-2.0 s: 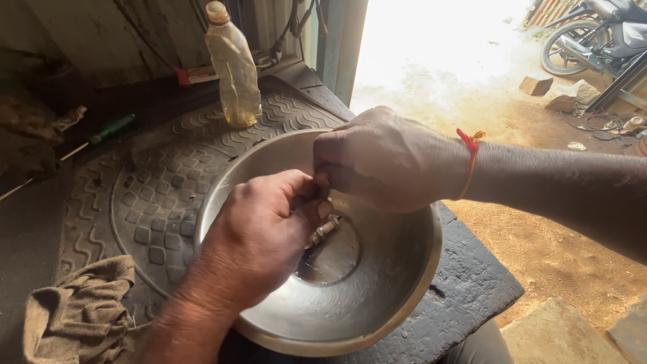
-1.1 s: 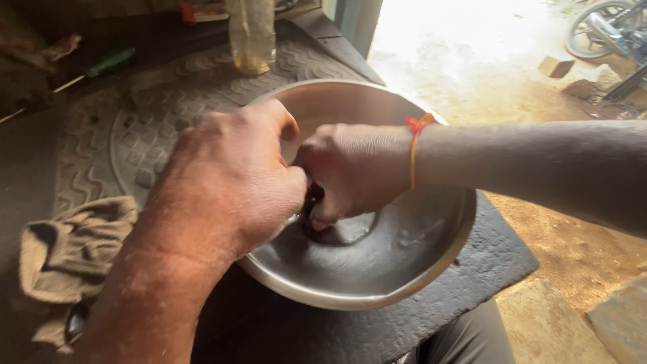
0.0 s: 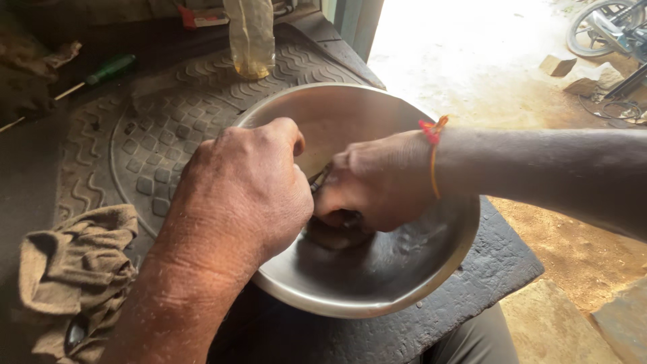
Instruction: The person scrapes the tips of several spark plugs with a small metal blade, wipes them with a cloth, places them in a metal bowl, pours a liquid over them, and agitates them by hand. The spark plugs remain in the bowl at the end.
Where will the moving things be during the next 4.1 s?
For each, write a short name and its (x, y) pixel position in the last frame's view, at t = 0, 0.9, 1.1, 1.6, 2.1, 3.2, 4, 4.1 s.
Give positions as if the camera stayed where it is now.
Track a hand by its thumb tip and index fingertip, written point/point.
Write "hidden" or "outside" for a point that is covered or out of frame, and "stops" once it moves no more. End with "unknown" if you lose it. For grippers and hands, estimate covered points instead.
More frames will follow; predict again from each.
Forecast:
spark plug: hidden hidden (346, 151) (349, 166) (352, 180) hidden hidden hidden
left hand: (275, 166)/(283, 147) (332, 149)/(324, 185) (329, 131)/(320, 188) (347, 153)/(334, 189) (343, 131)/(335, 163) (323, 115)/(317, 124) (306, 98)/(307, 112) (303, 95)/(304, 110)
right hand: (364, 222)/(342, 222) (348, 153)/(336, 142) (352, 138)/(339, 133) (363, 136)/(347, 157) (341, 176)/(326, 123) (344, 210)/(334, 212) (304, 204)/(312, 186) (326, 207)/(330, 197)

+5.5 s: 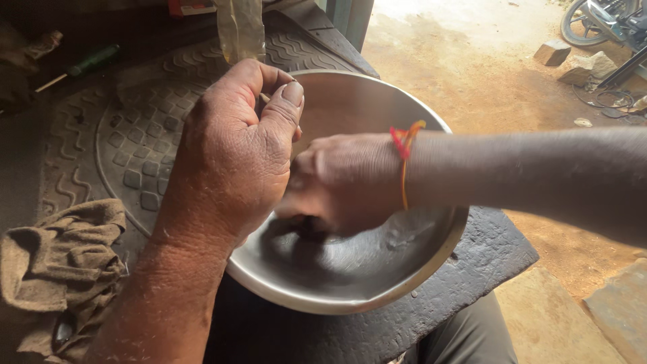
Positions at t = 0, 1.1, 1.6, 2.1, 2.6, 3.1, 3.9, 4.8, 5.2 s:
steel bowl: (336, 192) (290, 152) (312, 127) stops
spark plug: hidden hidden (305, 131) (310, 118) (305, 116) (300, 114) (304, 118) (316, 115) (304, 116)
left hand: (293, 86)/(293, 103) (292, 105)/(275, 108) (268, 77)/(269, 89) (311, 120)/(317, 117) (313, 121)/(317, 119) (302, 127)/(296, 115) (297, 124)/(306, 119) (302, 118)/(283, 42) (300, 116)/(268, 26)
right hand: (312, 221)/(285, 217) (315, 187)/(296, 186) (312, 140)/(281, 115) (311, 135)/(299, 111) (321, 113)/(309, 108) (323, 114)/(298, 104) (309, 126)/(308, 108) (317, 127)/(306, 108) (305, 123)/(305, 107)

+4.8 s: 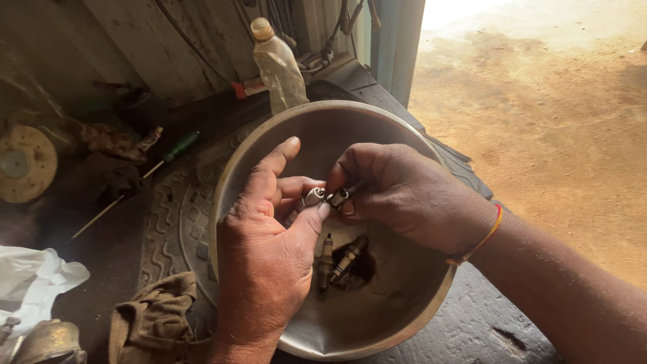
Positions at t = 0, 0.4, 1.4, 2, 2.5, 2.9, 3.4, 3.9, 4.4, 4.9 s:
spark plug: (310, 199) (306, 198) (319, 201) (310, 199) (286, 194) (293, 193) (287, 194) (292, 192) (316, 198) (322, 194)
spark plug: (338, 198) (328, 197) (333, 194) (323, 196) (297, 189) (304, 190) (298, 189) (304, 189) (329, 191) (335, 188)
spark plug: (347, 260) (347, 260) (347, 260) (347, 260) (323, 287) (320, 275) (330, 246) (341, 213) (345, 186) (346, 179)
left hand: (322, 207)/(297, 142) (321, 204)/(282, 132) (333, 204)/(300, 130) (325, 209)/(312, 165) (302, 195)/(284, 161) (307, 198)/(289, 162) (306, 201)/(286, 164) (312, 198)/(288, 155) (331, 203)/(311, 147) (335, 202)/(316, 139)
right hand: (339, 210)/(328, 192) (329, 205)/(328, 188) (336, 199)/(330, 184) (329, 202)/(326, 184) (339, 279)/(317, 276) (346, 267)/(339, 256) (343, 289)/(323, 279) (348, 222)/(335, 199) (352, 200)/(334, 152) (352, 190)/(339, 144)

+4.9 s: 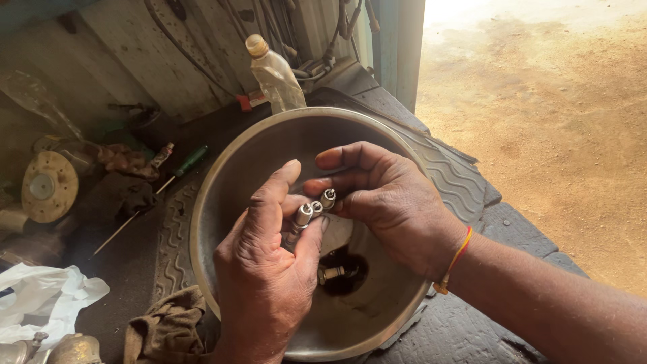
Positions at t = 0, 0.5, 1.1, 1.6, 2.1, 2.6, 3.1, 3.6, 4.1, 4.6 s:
spark plug: (302, 216) (311, 221) (306, 231) (305, 244) (289, 235) (228, 227) (231, 230) (229, 228) (249, 229) (263, 232)
spark plug: (315, 209) (324, 213) (319, 222) (289, 221) (263, 219) (239, 218) (240, 221) (239, 221) (257, 222) (268, 218)
spark plug: (328, 199) (330, 201) (327, 215) (322, 220) (316, 225) (263, 196) (257, 203) (260, 205) (274, 208) (288, 205)
spark plug: (332, 273) (332, 273) (332, 273) (332, 273) (332, 273) (332, 273) (327, 253) (322, 230) (316, 203) (320, 204)
left hand: (318, 222)/(291, 164) (327, 224)/(307, 167) (318, 236)/(269, 150) (327, 241)/(272, 156) (321, 243)/(313, 204) (264, 215)/(263, 197) (262, 220)/(258, 195) (259, 218)/(256, 197) (274, 217)/(273, 199) (293, 215)/(296, 200)
right hand: (336, 209)/(323, 162) (333, 202)/(319, 158) (325, 234)/(294, 211) (315, 250)/(296, 237) (310, 236)/(282, 209) (317, 280)/(305, 267) (322, 293)/(303, 279) (328, 278)/(313, 266) (313, 216)/(297, 187) (323, 218)/(311, 195)

